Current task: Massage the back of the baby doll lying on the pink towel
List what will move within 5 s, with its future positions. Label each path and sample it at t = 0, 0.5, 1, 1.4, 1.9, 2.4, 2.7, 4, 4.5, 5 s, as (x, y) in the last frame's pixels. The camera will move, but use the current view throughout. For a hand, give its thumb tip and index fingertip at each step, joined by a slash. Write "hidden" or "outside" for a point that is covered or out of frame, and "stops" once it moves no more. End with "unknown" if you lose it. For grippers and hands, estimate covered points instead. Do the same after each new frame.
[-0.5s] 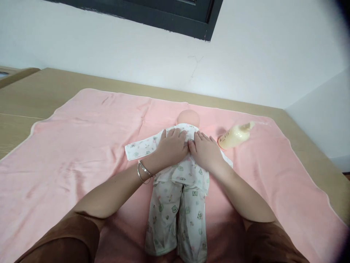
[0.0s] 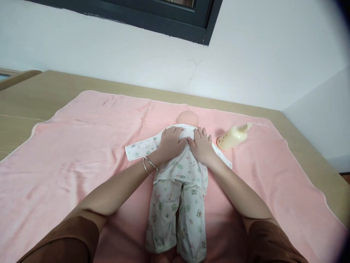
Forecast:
left hand: (183, 138)/(184, 131) (176, 128)/(182, 130) (177, 127)/(181, 129) (183, 135)/(185, 130) (212, 180)/(219, 168) (230, 121)/(247, 129) (229, 122)/(243, 130) unknown
right hand: (189, 137)/(194, 130) (183, 143)/(179, 133) (182, 145)/(179, 133) (186, 156)/(186, 140) (221, 145)/(218, 127) (246, 132)/(239, 127) (252, 129)/(242, 122) (177, 198)/(194, 138) (193, 155)/(213, 112) (181, 164)/(185, 131)

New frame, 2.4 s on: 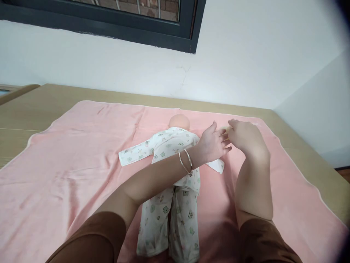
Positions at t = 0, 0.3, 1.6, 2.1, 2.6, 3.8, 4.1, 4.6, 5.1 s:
right hand: (233, 132)/(227, 128) (238, 129)/(230, 123) (163, 199)/(177, 140) (177, 156)/(189, 115) (167, 165)/(166, 133) (171, 150)/(173, 137) (169, 152)/(162, 144) (180, 141)/(187, 142) (180, 144)/(184, 141)

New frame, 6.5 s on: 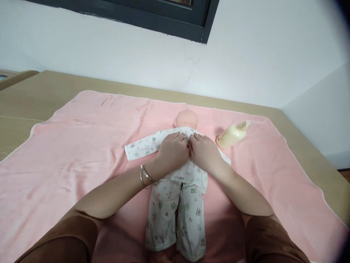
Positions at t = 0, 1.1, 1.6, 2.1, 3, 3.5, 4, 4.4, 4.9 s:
left hand: (185, 143)/(186, 143) (182, 135)/(180, 137) (181, 135)/(180, 137) (183, 136)/(182, 134) (183, 138)/(183, 135) (184, 134)/(182, 131) (184, 144)/(183, 146) (184, 136)/(182, 135) (184, 137)/(182, 137)
right hand: (190, 143)/(190, 142) (188, 137)/(194, 137) (188, 137)/(194, 137) (189, 137)/(193, 136) (189, 139)/(191, 133) (190, 135)/(191, 131) (191, 145)/(191, 146) (191, 134)/(193, 139) (190, 134)/(193, 138)

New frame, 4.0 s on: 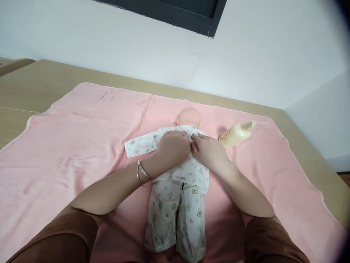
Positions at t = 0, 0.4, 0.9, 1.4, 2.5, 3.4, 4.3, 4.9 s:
left hand: (187, 142)/(185, 145) (187, 134)/(185, 133) (187, 135)/(185, 135) (187, 135)/(186, 135) (188, 145)/(189, 139) (185, 139)/(185, 132) (186, 132)/(185, 132) (181, 123)/(181, 132)
right hand: (195, 143)/(194, 144) (194, 133)/(196, 137) (193, 133)/(196, 136) (194, 132)/(196, 136) (193, 146)/(192, 140) (191, 141)/(191, 132) (190, 138)/(189, 126) (184, 143)/(179, 130)

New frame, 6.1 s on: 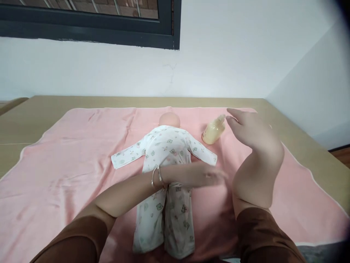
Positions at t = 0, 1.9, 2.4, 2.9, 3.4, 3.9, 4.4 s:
right hand: (230, 117)/(225, 121) (156, 181)/(136, 156) unknown

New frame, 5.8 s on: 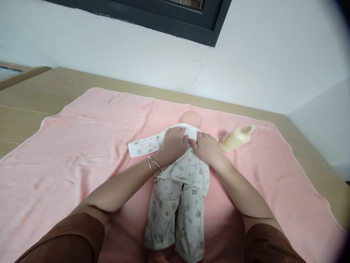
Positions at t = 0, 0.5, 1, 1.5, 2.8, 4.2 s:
right hand: (191, 139)/(197, 138) (190, 139)/(197, 138) (190, 139)/(197, 138) (191, 139)/(196, 131) (192, 143)/(195, 134) (191, 139)/(194, 135)

